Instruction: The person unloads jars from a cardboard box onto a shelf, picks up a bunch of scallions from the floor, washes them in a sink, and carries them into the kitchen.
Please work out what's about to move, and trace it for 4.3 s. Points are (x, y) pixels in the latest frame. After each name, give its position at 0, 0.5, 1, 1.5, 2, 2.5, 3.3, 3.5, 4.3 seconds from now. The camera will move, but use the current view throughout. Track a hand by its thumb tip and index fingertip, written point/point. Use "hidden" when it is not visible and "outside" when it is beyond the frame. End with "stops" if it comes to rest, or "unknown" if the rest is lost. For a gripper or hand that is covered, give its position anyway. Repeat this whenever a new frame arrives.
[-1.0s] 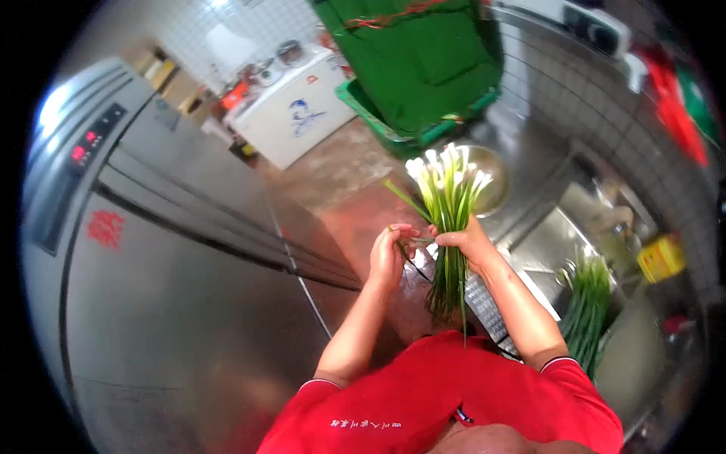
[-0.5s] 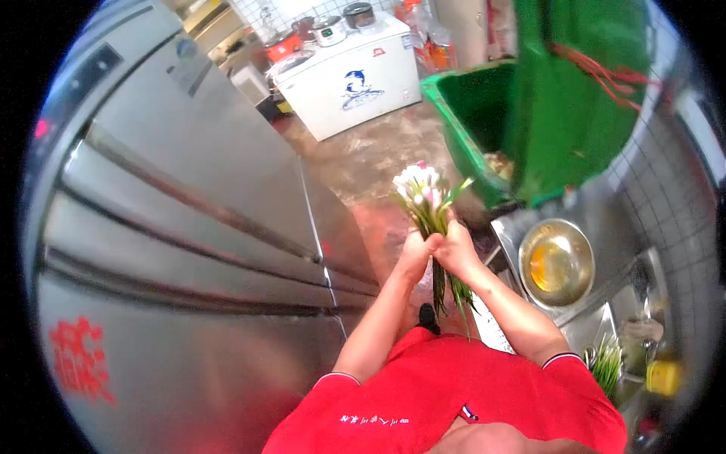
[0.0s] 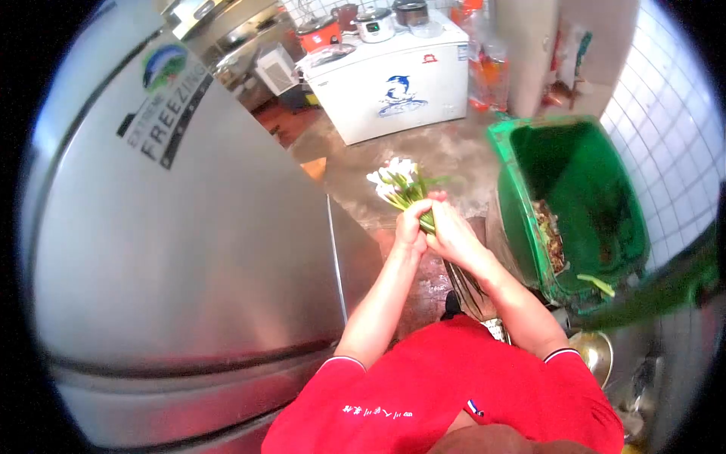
bunch of scallions with white bulbs: (429, 221) (358, 129) (341, 80) (292, 82) (241, 129) (226, 101) (234, 67) (227, 69) (210, 70)
left hand: (429, 201)/(436, 195) (348, 115)/(347, 113) (341, 72)/(340, 69) (291, 77)/(287, 79) (240, 126)/(234, 130) (227, 98)/(223, 100) (236, 65)/(232, 64) (230, 66)/(227, 66) (208, 70)/(206, 71)
right hand: (430, 230)/(433, 202) (397, 120)/(396, 108) (348, 73)/(346, 71) (303, 79)/(295, 77) (289, 89)/(287, 91) (262, 74)/(261, 75) (276, 59)/(277, 60) (265, 56)/(267, 57) (249, 49)/(249, 50)

